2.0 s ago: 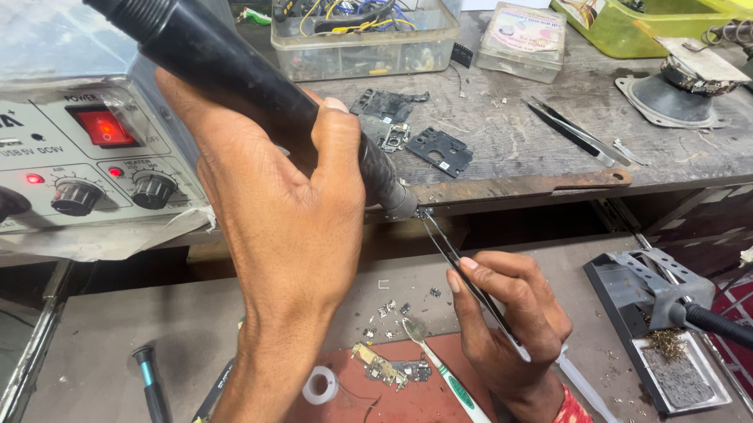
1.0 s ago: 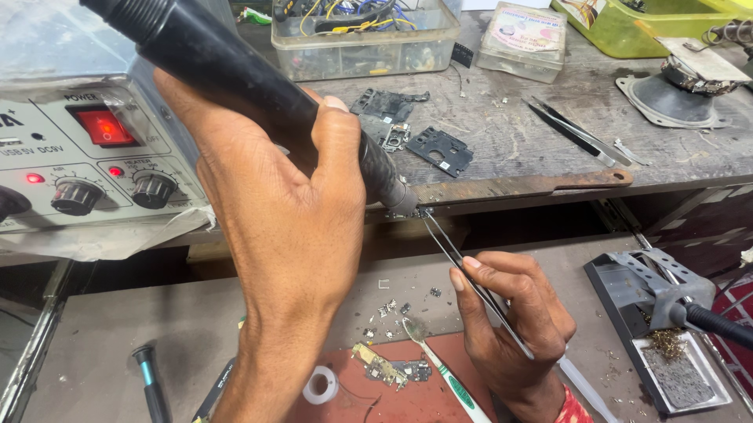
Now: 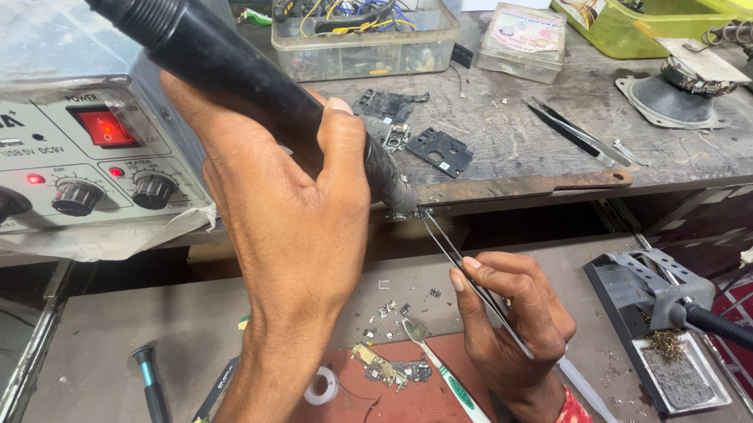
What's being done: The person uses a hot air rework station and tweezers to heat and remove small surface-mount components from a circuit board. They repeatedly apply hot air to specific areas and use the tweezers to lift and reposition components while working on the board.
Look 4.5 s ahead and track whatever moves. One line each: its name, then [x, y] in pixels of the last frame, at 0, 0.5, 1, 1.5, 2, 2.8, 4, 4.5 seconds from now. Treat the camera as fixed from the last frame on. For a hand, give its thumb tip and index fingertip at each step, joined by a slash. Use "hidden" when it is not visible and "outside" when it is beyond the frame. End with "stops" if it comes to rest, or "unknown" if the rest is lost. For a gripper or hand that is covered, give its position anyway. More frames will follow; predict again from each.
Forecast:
black hot air gun handpiece: [266, 96] [267, 96] [265, 96] [265, 96] [263, 94] [273, 92] [323, 97] [322, 96]
left hand: [328, 116]/[224, 55] [331, 117]/[214, 51] [331, 121]/[213, 52] [331, 120]/[212, 50] [326, 116]/[222, 56] [343, 117]/[221, 46] [399, 105]/[296, 56] [401, 106]/[288, 49]

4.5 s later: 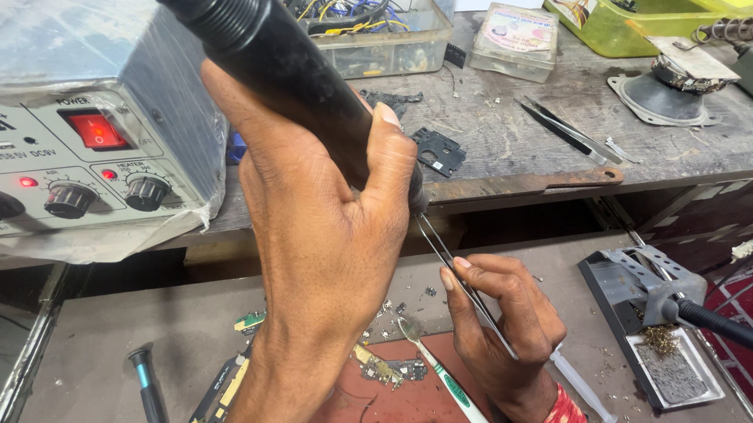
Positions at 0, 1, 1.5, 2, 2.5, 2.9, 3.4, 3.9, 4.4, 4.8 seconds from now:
black hot air gun handpiece: [309, 95] [305, 95] [300, 95] [299, 95] [304, 96] [303, 96] [298, 95] [295, 96] [287, 94] [284, 95]
left hand: [390, 105]/[274, 47] [383, 106]/[276, 42] [377, 113]/[267, 52] [374, 121]/[264, 58] [380, 116]/[264, 42] [382, 116]/[264, 43] [375, 123]/[250, 48] [375, 118]/[223, 33] [370, 121]/[207, 37] [366, 120]/[206, 37]

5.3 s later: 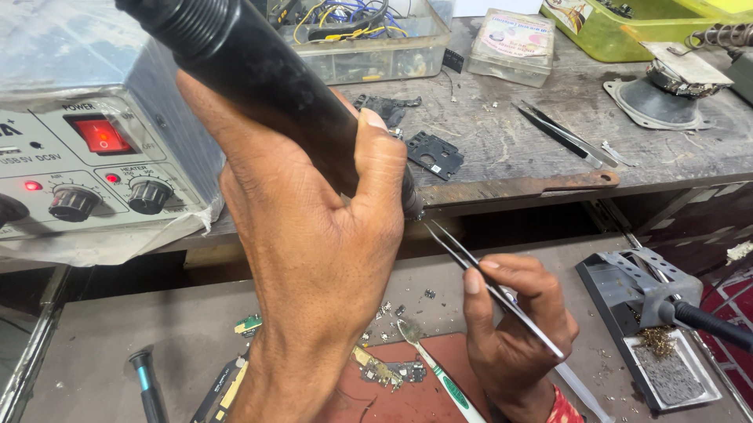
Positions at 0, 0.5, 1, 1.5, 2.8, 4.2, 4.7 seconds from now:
black hot air gun handpiece: [288, 100] [301, 100] [287, 88] [282, 90] [286, 97] [315, 92] [325, 89]
silver metal tweezers: [494, 289] [510, 268] [515, 273] [537, 276] [537, 286] [521, 279] [521, 283]
left hand: [365, 131]/[205, 48] [381, 121]/[251, 53] [364, 118]/[192, 17] [355, 112]/[219, 7] [354, 115]/[244, 39] [384, 107]/[289, 49] [401, 107]/[298, 43]
right hand: [475, 270]/[494, 266] [496, 253]/[502, 257] [499, 259]/[509, 262] [522, 258]/[528, 255] [534, 281]/[531, 275] [493, 268]/[524, 260] [492, 272]/[525, 266]

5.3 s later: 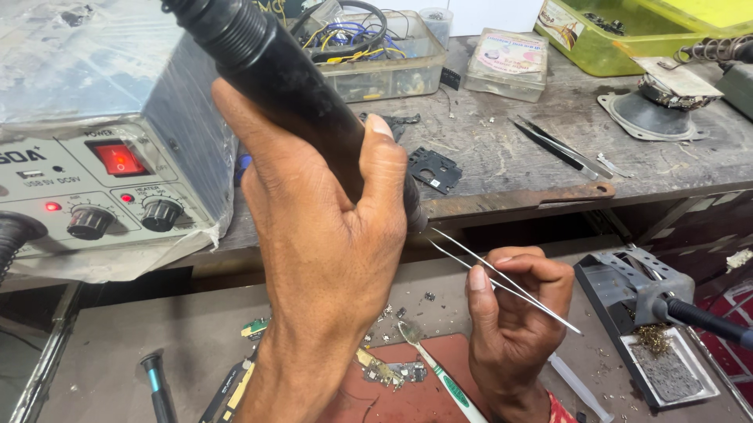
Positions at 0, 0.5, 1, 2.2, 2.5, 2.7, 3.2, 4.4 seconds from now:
black hot air gun handpiece: [311, 110] [295, 111] [290, 110] [290, 110] [286, 110] [285, 110] [290, 111] [291, 110]
silver metal tweezers: [505, 282] [502, 279] [499, 274] [481, 294] [467, 300] [459, 303] [448, 307] [428, 308]
left hand: [382, 114]/[283, 64] [366, 130]/[226, 57] [358, 128]/[210, 53] [358, 127]/[201, 55] [355, 130]/[205, 56] [353, 130]/[197, 56] [358, 133]/[202, 63] [363, 132]/[206, 59]
right hand: [479, 273]/[507, 263] [479, 270]/[505, 264] [476, 265]/[501, 260] [458, 283]/[487, 276] [443, 281]/[468, 279] [436, 281]/[460, 281] [425, 290]/[445, 287] [415, 300]/[418, 288]

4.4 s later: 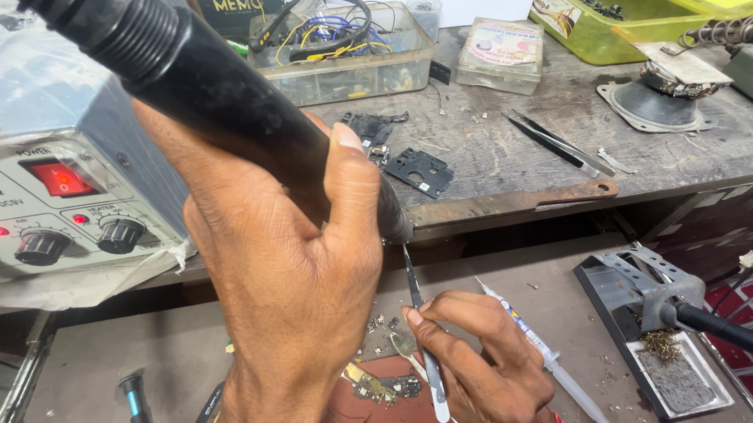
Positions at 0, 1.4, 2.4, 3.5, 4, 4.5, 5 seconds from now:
black hot air gun handpiece: [255, 125] [256, 126] [255, 127] [257, 127] [266, 130] [277, 131] [281, 131]
silver metal tweezers: [422, 331] [416, 335] [414, 331] [411, 332] stops
left hand: [339, 146]/[151, 69] [336, 152]/[154, 73] [338, 152]/[154, 74] [338, 155]/[156, 77] [349, 157]/[159, 71] [359, 148]/[159, 57] [360, 156]/[172, 61]
right hand: [408, 322]/[411, 310] [405, 330]/[406, 316] [401, 319]/[406, 308] [395, 317]/[399, 313] [396, 321]/[400, 315] [391, 324]/[397, 320] [391, 323]/[397, 320]

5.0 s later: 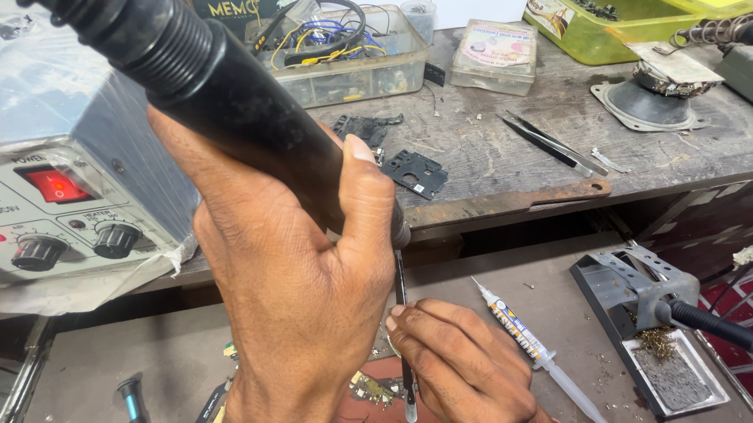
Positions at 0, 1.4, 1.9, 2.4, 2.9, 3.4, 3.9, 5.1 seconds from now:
black hot air gun handpiece: [273, 133] [232, 130] [243, 126] [241, 127] [241, 127] [242, 126] [237, 125] [211, 117]
silver metal tweezers: [404, 335] [409, 332] [415, 332] [413, 332] [417, 332] [420, 330] [423, 329] [413, 333]
left hand: [352, 157]/[164, 65] [320, 151]/[127, 78] [327, 142]/[174, 68] [325, 129]/[196, 66] [326, 133]/[202, 77] [328, 134]/[203, 73] [325, 127]/[198, 70] [296, 129]/[161, 62]
right hand: [387, 324]/[393, 320] [398, 327]/[400, 313] [405, 325]/[401, 318] [404, 326]/[400, 319] [410, 329]/[404, 319] [402, 347]/[405, 317] [402, 349]/[408, 316] [406, 331]/[397, 325]

